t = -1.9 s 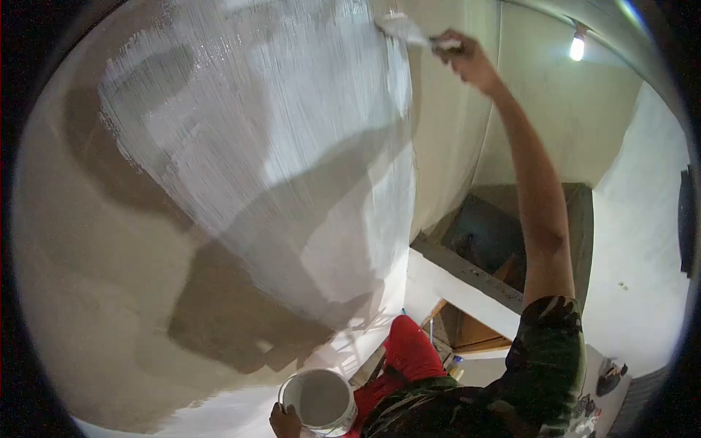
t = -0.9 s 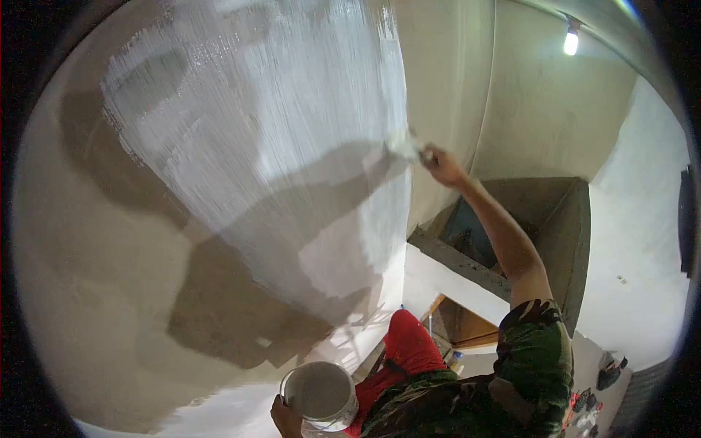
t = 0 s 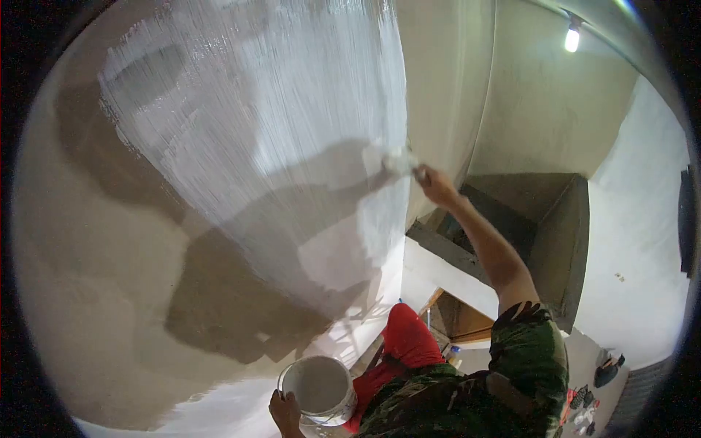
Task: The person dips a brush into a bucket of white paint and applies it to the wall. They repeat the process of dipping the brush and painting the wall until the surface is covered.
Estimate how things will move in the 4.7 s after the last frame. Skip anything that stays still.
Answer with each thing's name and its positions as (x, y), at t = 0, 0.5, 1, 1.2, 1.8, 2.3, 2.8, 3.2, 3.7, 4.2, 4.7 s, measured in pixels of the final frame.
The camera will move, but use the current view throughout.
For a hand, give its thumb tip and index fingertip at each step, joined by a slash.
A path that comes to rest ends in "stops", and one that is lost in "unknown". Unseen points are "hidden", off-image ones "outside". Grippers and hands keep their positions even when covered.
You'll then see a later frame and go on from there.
paint brush: (405, 165) (408, 68) (406, 70) (413, 80) (404, 68) outside (411, 92) outside (407, 44) outside (396, 12)
right hand: (420, 168)/(418, 161) (429, 76)/(426, 71) (424, 73)/(426, 68) (432, 79)/(433, 75) (423, 71)/(427, 65) outside (431, 83)/(430, 78) outside (427, 44)/(430, 39) outside (418, 14)/(422, 11)

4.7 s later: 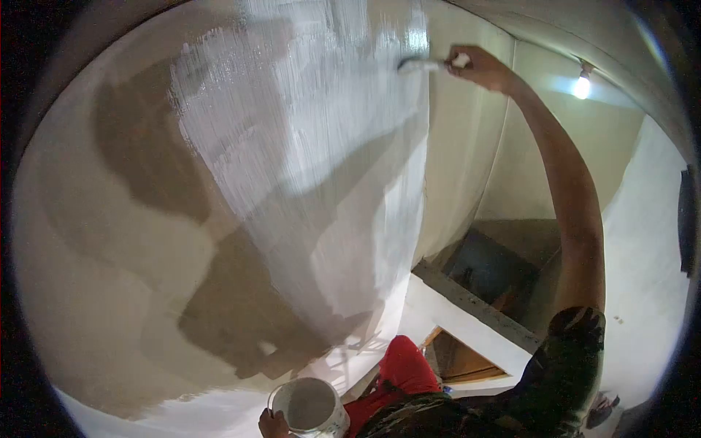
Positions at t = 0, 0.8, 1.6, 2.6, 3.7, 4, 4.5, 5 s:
paint brush: (430, 64) (434, 87) (402, 202) (315, 412) (347, 395) (347, 347) (455, 52) (423, 16)
white paint bucket: (308, 408) (308, 408) (314, 409) (317, 414) (313, 409) (321, 411) (318, 399) (313, 395)
right hand: (449, 68)/(453, 64) (452, 91)/(456, 87) (430, 218)/(424, 209) (328, 416)/(315, 418) (361, 385)/(358, 393) (366, 344)/(357, 354) (468, 84)/(464, 64) (445, 35)/(439, 21)

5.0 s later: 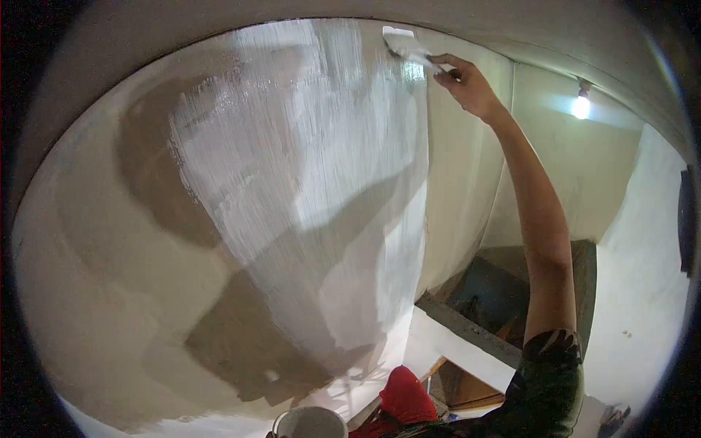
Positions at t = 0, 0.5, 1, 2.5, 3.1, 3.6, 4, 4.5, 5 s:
paint brush: (416, 54) (421, 49) (426, 51) (433, 59) (435, 117) (434, 141) (437, 136) (432, 183) (443, 119)
right hand: (438, 73)/(432, 58) (441, 67)/(434, 55) (448, 68)/(442, 57) (457, 80)/(450, 71) (457, 120)/(448, 112) (451, 156)/(446, 144) (457, 139)/(454, 132) (447, 196)/(443, 185) (460, 132)/(456, 124)

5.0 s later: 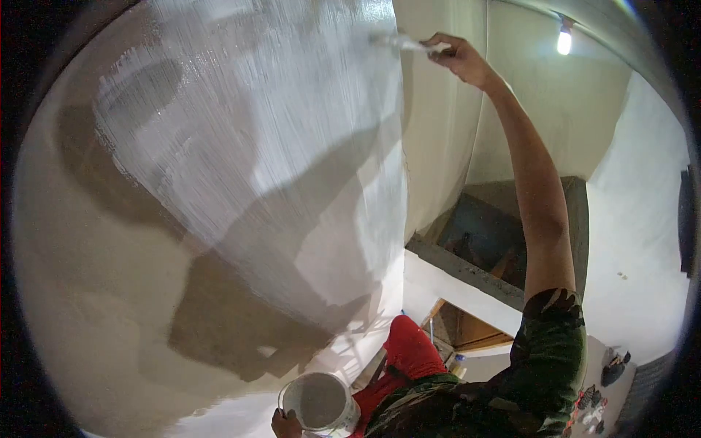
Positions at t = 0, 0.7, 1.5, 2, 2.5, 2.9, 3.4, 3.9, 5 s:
paint brush: (410, 45) (411, 146) (411, 206) (335, 318) (326, 399) (323, 403) (338, 393) (330, 336) outside
right hand: (431, 57)/(426, 50) (426, 146)/(423, 141) (428, 209)/(425, 202) (369, 309)/(353, 302) (335, 404)/(330, 401) (340, 408)/(332, 408) (358, 384)/(351, 382) (364, 343)/(344, 330) outside

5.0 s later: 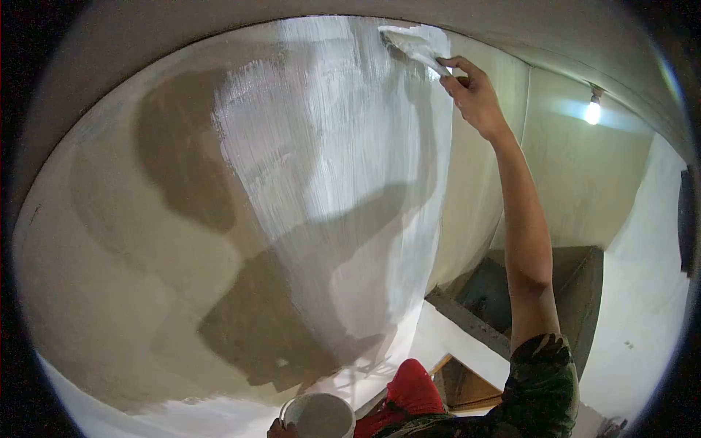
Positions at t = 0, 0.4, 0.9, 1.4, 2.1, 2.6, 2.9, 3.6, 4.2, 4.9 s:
paint brush: (417, 50) (424, 64) (418, 53) (427, 57) (434, 47) (438, 93) (445, 52) (438, 44) (434, 108) (420, 132)
right hand: (444, 75)/(441, 62) (452, 83)/(446, 72) (446, 73)/(440, 61) (457, 78)/(452, 70) (460, 66)/(454, 58) (466, 95)/(460, 89) (470, 74)/(464, 67) (465, 67)/(463, 57) (463, 125)/(464, 121) (447, 136)/(443, 125)

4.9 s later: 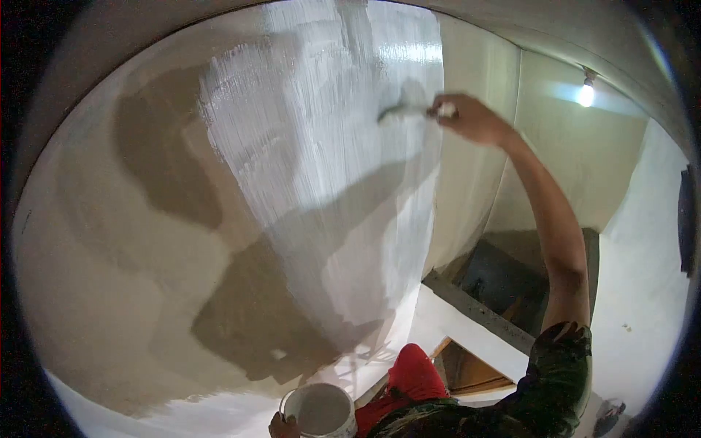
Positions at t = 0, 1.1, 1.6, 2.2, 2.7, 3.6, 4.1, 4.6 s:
paint brush: (411, 112) (409, 40) (419, 39) (422, 178) (431, 28) (372, 32) (354, 305) (331, 409)
right hand: (439, 115)/(434, 104) (437, 66)/(434, 54) (450, 64)/(449, 53) (446, 174)/(441, 166) (448, 46)/(447, 35) (404, 52)/(396, 33) (385, 306)/(373, 296) (344, 415)/(335, 414)

